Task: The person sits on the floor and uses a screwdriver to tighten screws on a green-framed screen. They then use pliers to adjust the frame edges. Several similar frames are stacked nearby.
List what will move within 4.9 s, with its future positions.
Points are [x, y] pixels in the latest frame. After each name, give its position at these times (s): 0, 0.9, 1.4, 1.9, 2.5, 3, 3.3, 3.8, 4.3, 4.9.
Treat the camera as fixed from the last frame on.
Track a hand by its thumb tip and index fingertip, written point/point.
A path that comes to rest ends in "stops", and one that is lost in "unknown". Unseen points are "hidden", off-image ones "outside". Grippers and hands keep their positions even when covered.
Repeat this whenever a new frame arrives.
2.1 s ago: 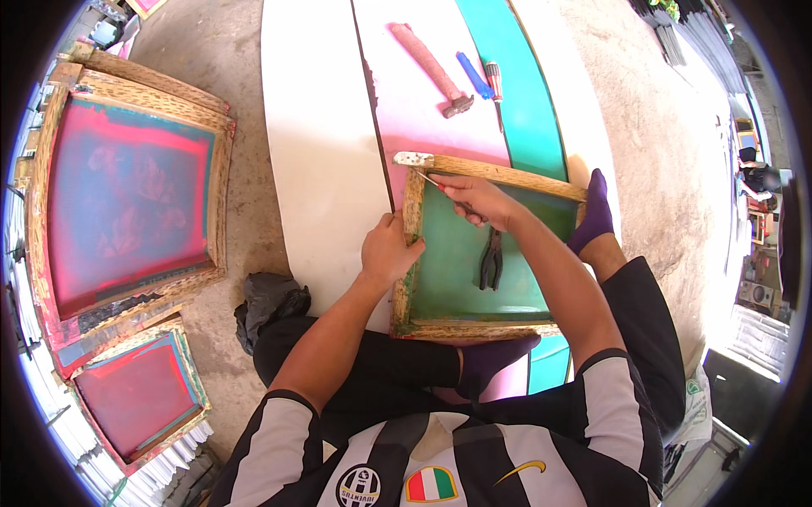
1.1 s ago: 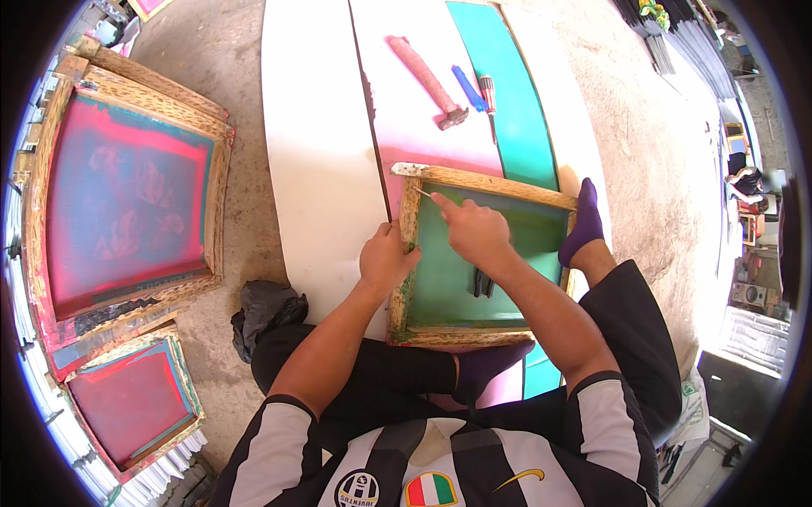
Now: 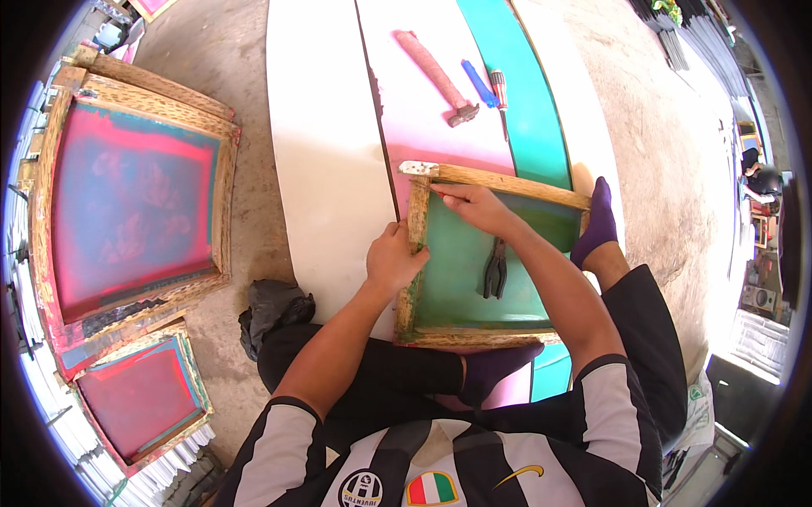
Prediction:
right hand: [445, 200]/[432, 184] [453, 206]/[448, 193] [449, 199]/[460, 201] [457, 210]/[455, 197] [458, 209]/[460, 203] [454, 203]/[465, 202] [458, 204]/[468, 204] [453, 203]/[463, 202] stops

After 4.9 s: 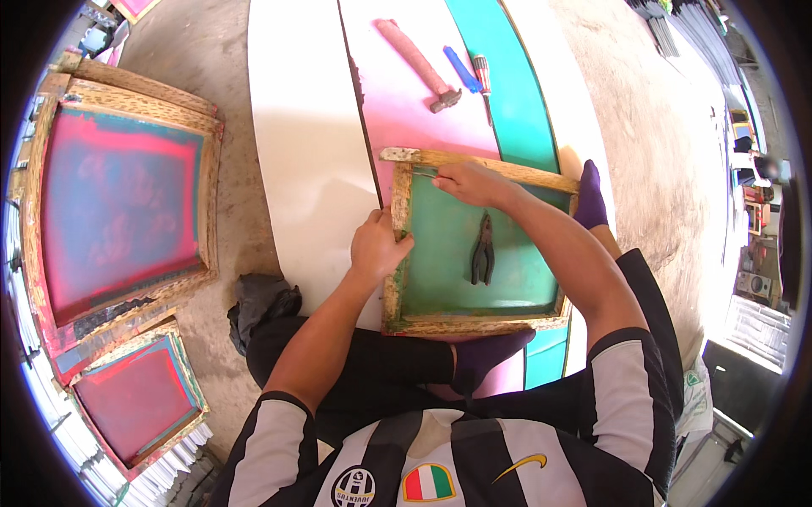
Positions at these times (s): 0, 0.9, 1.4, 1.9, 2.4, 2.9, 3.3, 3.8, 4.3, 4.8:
right hand: [435, 181]/[446, 184] [435, 183]/[447, 189] [445, 193]/[456, 193] [442, 198]/[453, 197] [441, 196]/[455, 196] [438, 192]/[451, 194] [433, 191]/[445, 196] [447, 195]/[456, 193] [442, 196]/[452, 193] [440, 193]/[454, 189]

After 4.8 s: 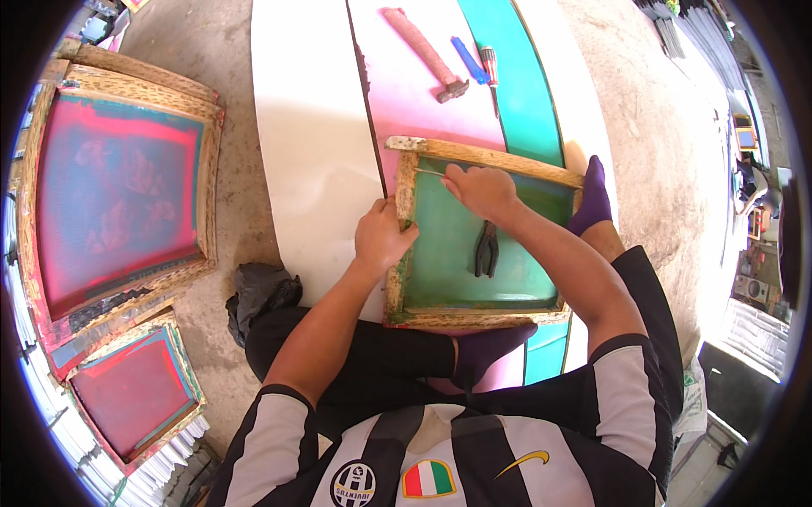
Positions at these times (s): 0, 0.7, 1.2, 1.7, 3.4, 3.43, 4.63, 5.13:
right hand: [444, 183]/[458, 180] [446, 179]/[453, 181] [455, 178]/[459, 175] [452, 178]/[460, 173] [450, 179]/[447, 163] [450, 179]/[447, 164] [444, 170]/[445, 172] [455, 183]/[446, 163]

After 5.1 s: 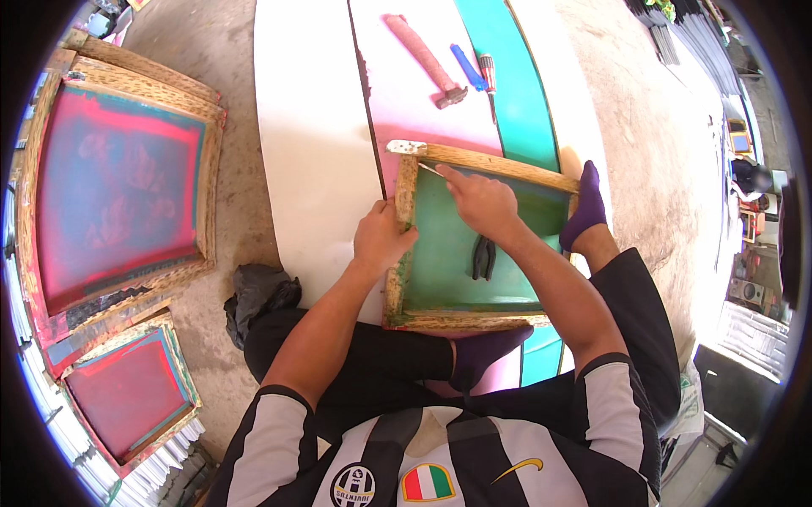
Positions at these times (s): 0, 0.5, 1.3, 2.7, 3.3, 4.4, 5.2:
red-handled screwdriver: [452, 181] [453, 180] [455, 181] [454, 177] [451, 174] [508, 318] [550, 258]
left hand: [413, 230]/[395, 208] [414, 230]/[396, 207] [412, 227]/[398, 202] [414, 229]/[399, 203] [412, 229]/[397, 202] [407, 252]/[384, 241] [401, 240]/[377, 223]
right hand: [454, 188]/[445, 168] [454, 186]/[447, 168] [450, 182]/[453, 181] [450, 181]/[439, 163] [448, 182]/[448, 173] [476, 244]/[483, 237] [503, 221]/[517, 209]

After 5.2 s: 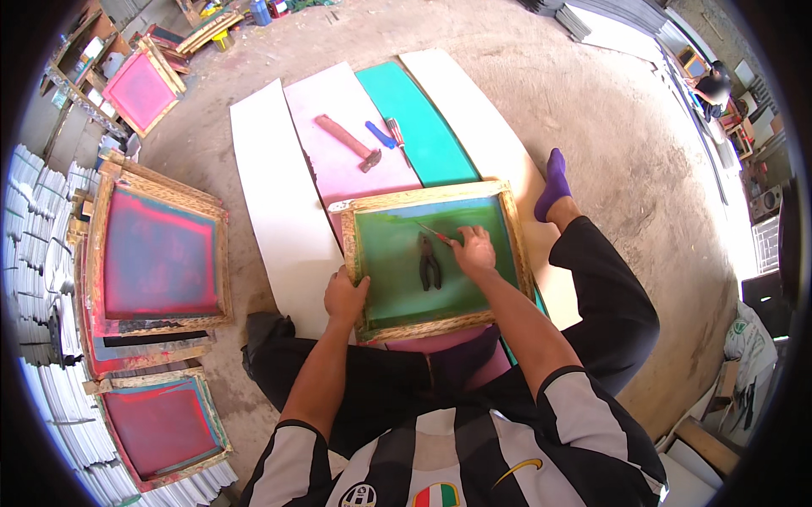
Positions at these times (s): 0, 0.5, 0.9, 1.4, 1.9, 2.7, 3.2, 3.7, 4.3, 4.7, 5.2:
wooden frame with green screen: [434, 262] [432, 256] [425, 224] [427, 225] [423, 227] [457, 211] [443, 207] [421, 200] stops
red-handled screwdriver: [445, 238] [387, 208] stops
bunch of hammer, blue cutter and striped screwdriver: [367, 138] [367, 138] [367, 138] [367, 138] [367, 138] [367, 138] [367, 138] [366, 139] [344, 146] [343, 141] [388, 102]
left hand: [368, 279]/[348, 271] [363, 276]/[349, 273] [381, 280]/[368, 283] [375, 302]/[378, 275] [386, 304]/[387, 283] [446, 279]/[429, 261] [401, 278]/[386, 279] [406, 284]/[394, 285] [399, 291]/[381, 282] [399, 280]/[381, 269] [396, 286]/[377, 275]
right hand: [454, 242]/[463, 228] [508, 233]/[516, 213] [482, 166]/[478, 148] [482, 228]/[492, 205] [491, 229]/[515, 206] [515, 184]/[526, 166] [386, 173]/[385, 154] [369, 147]/[381, 133] [351, 167]/[357, 127] [345, 161]/[355, 128] [387, 119]/[402, 99]

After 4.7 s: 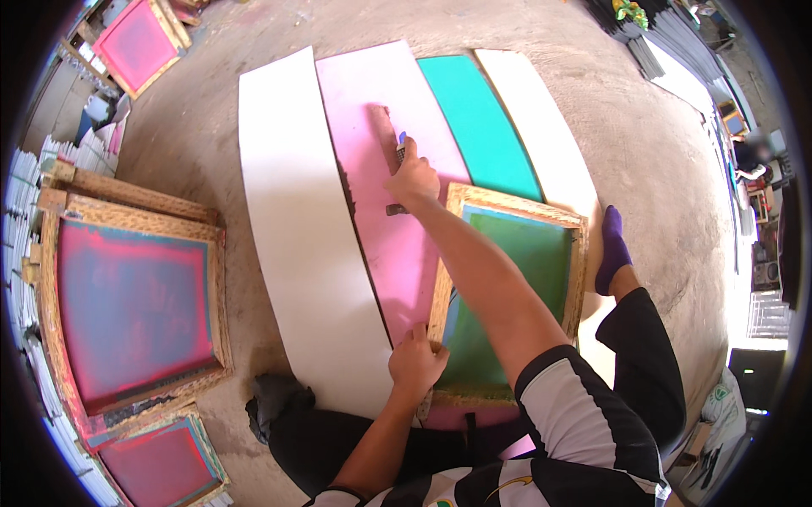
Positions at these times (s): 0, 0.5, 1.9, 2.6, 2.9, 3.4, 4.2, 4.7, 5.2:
wooden frame with green screen: [510, 297] [510, 297] [487, 304] [476, 295] stops
black pliers: [508, 314] [508, 314] [508, 314] [508, 314] [508, 314] [508, 314] [508, 314] [477, 310] [473, 311]
bunch of hammer, blue cutter and striped screwdriver: [396, 157] [463, 115] [468, 126] stops
black plastic bag: [277, 399] [277, 399] [277, 399] [271, 403] [278, 369] [266, 359] [243, 391] stops
left hand: [441, 349]/[421, 331] [437, 356]/[416, 338] [413, 331]/[394, 318] [278, 377]/[272, 369] [270, 333]/[268, 330] [251, 342]/[244, 329] [312, 346]/[262, 330] [436, 384]/[443, 360] [444, 381]/[442, 374]
right hand: [391, 182]/[411, 139] [454, 135]/[475, 112] [550, 264]/[554, 243] [386, 334]/[382, 306] [306, 375]/[315, 340] [295, 316]/[306, 315] [406, 309]/[420, 289] [478, 317]/[487, 285] [469, 309]/[472, 286]

